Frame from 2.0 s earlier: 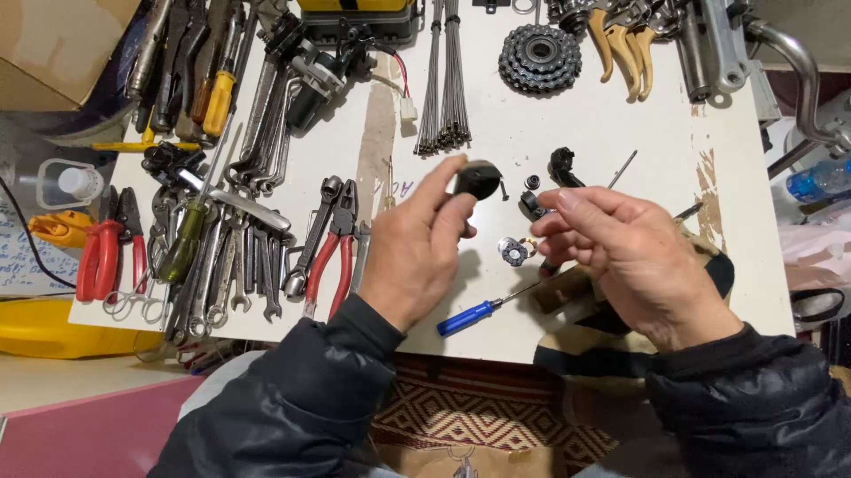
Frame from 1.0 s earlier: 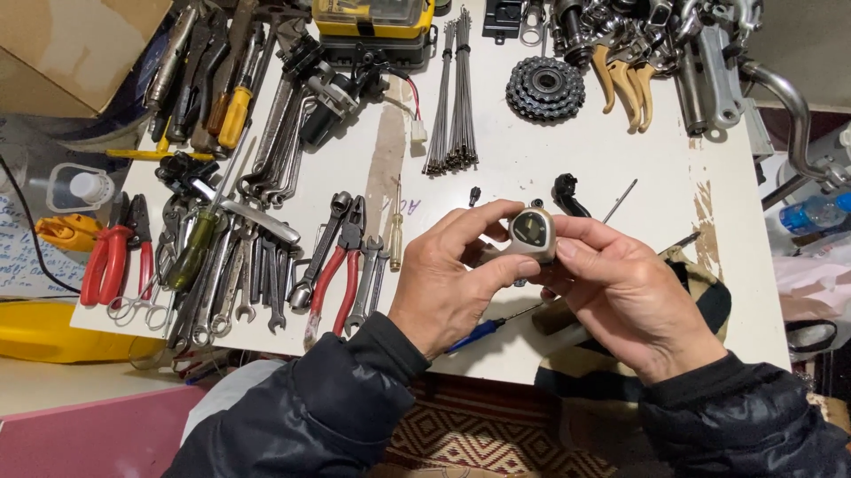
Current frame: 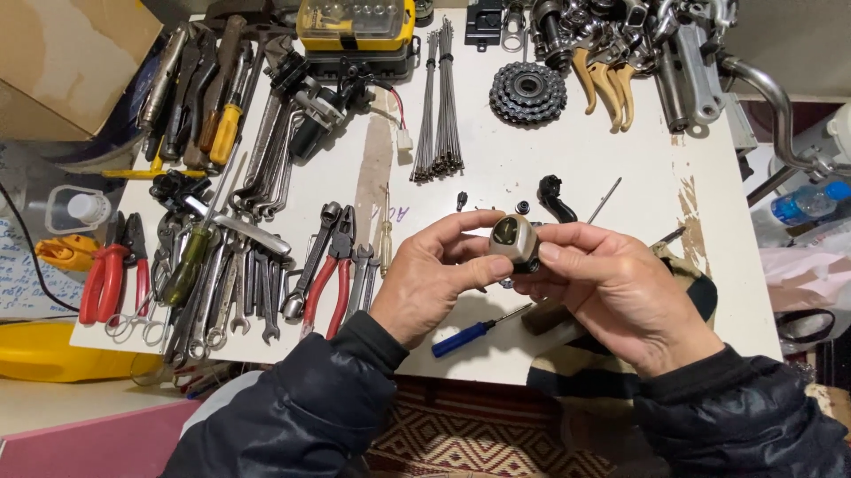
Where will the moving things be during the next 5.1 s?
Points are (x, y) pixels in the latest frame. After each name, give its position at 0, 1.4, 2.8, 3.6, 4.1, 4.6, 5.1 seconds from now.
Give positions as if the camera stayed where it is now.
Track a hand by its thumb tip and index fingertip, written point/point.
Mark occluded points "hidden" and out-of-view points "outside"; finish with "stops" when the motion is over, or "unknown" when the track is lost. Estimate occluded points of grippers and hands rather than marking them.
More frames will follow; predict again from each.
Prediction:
silver shifter cover with gear indicator window: (512, 240) (515, 256) (514, 244) (513, 261) (506, 256) (504, 244) (506, 245)
left hand: (507, 267)/(506, 218) (516, 283)/(515, 234) (521, 264)/(512, 220) (506, 258)/(512, 229) (505, 258)/(505, 222) (508, 265)/(503, 220) (516, 269)/(495, 221)
right hand: (542, 253)/(532, 238) (548, 260)/(532, 248) (545, 253)/(538, 258) (531, 271)/(524, 272) (526, 268)/(526, 270) (532, 269)/(527, 238) (528, 268)/(513, 224)

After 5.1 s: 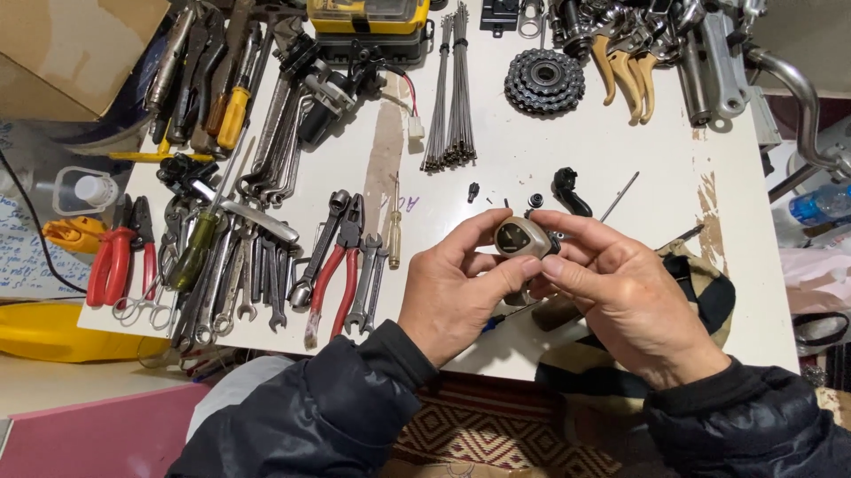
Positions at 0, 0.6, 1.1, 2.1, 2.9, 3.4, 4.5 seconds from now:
silver shifter cover with gear indicator window: (521, 239) (516, 247) (519, 248) (515, 247) (505, 235) (502, 233) (508, 244)
black gear shifter body: (552, 246) (547, 256) (550, 256) (543, 261) (534, 258) stops
left hand: (532, 264)/(511, 213) (525, 282)/(513, 224) (529, 280)/(517, 225) (524, 278)/(515, 225) (513, 269)/(503, 214) (506, 265)/(502, 211) (513, 278)/(509, 215)
right hand: (544, 263)/(529, 217) (537, 271)/(520, 235) (538, 272)/(523, 237) (538, 275)/(522, 239) (541, 272)/(528, 232) (542, 271)/(529, 230) (529, 279)/(518, 235)

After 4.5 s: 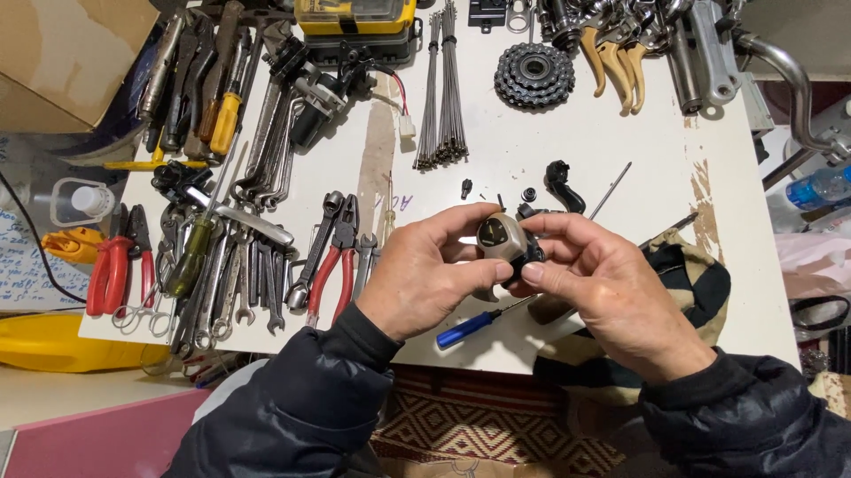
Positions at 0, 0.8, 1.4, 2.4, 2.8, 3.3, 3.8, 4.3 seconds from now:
silver shifter cover with gear indicator window: (501, 238) (508, 242) (512, 237) (516, 237) (522, 228) (521, 237) (525, 242) (529, 246)
left hand: (506, 272)/(502, 209) (512, 277)/(510, 215) (521, 276)/(511, 212) (514, 260)/(517, 212) (527, 259)/(519, 196) (530, 269)/(524, 211) (535, 276)/(531, 218) (508, 244)/(518, 223)
right hand: (524, 272)/(511, 229) (526, 271)/(516, 229) (539, 261)/(525, 217) (552, 249)/(530, 221) (556, 239)/(531, 211) (540, 251)/(527, 216) (539, 261)/(528, 221) (542, 265)/(528, 219)

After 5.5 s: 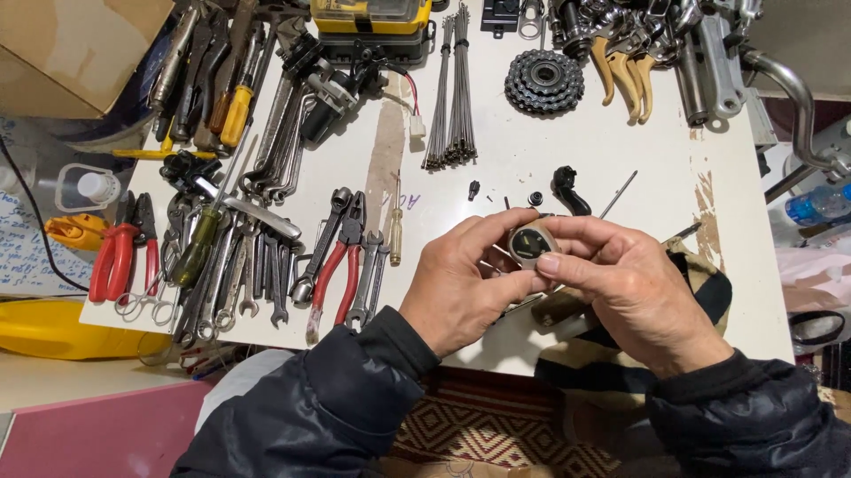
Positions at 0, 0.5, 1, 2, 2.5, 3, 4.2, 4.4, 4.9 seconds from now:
silver shifter cover with gear indicator window: (531, 246) (525, 237) (526, 240) (523, 238) (519, 236) (486, 230) (480, 204) (478, 205) (513, 223)
black gear shifter body: hidden hidden (554, 251) (552, 256) (546, 255) (537, 247) (564, 227) (570, 222) (593, 217)
left hand: (545, 279)/(536, 219) (533, 272)/(528, 214) (531, 272)/(525, 214) (528, 266)/(521, 214) (525, 264)/(518, 214) (492, 229)/(500, 201) (456, 171)/(504, 202) (457, 177)/(494, 190) (505, 235)/(505, 197)
right hand: (543, 262)/(526, 226) (548, 262)/(533, 218) (543, 267)/(527, 228) (545, 266)/(526, 230) (543, 267)/(527, 229) (548, 262)/(533, 228) (589, 250)/(564, 206) (598, 248)/(575, 202) (620, 240)/(596, 197)

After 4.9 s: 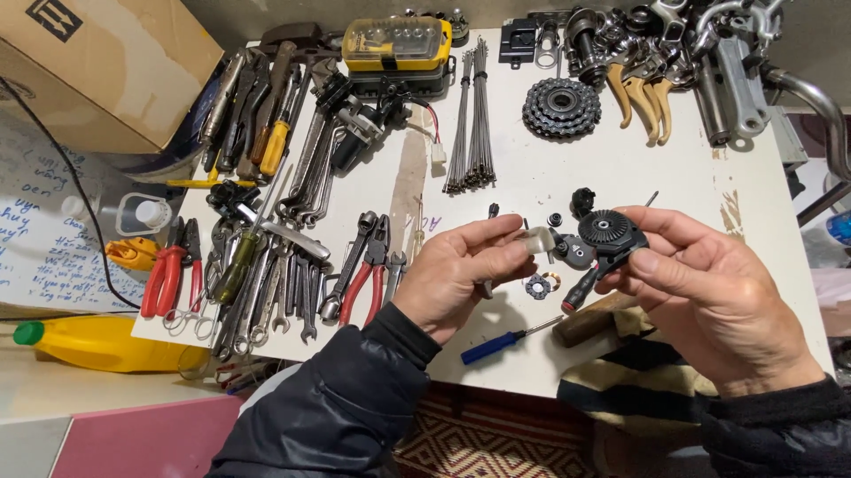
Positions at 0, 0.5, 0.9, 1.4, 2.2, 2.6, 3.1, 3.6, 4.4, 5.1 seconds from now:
black gear shifter body: (610, 236) (612, 234) (611, 233) (610, 233) (608, 234) (606, 237) (604, 238) (603, 239) (589, 244) (589, 245)
left hand: (523, 254)/(524, 218) (531, 275)/(517, 211) (534, 273)/(516, 208) (535, 271)/(515, 202) (534, 268)/(513, 202) (535, 267)/(513, 202) (534, 268)/(513, 203) (533, 267)/(512, 202) stops
right hand: (638, 259)/(614, 217) (639, 257)/(617, 216) (640, 257)/(615, 216) (638, 259)/(614, 217) (638, 259)/(613, 218) (635, 261)/(609, 220) (632, 262)/(608, 221) (631, 263)/(607, 220) (614, 266)/(595, 225) (617, 267)/(594, 225)

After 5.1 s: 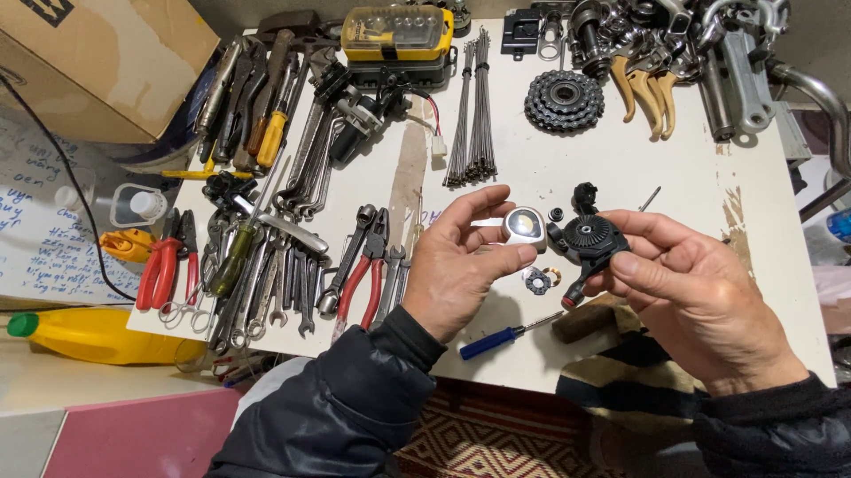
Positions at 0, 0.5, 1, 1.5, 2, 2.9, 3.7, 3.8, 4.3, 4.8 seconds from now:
black gear shifter body: (592, 239) (591, 238) (585, 243) (555, 258) (547, 263) stops
right hand: (620, 262)/(597, 219) (617, 262)/(597, 219) (609, 261)/(592, 223) (566, 276)/(558, 237) (554, 274)/(541, 237) (553, 277)/(543, 239) stops

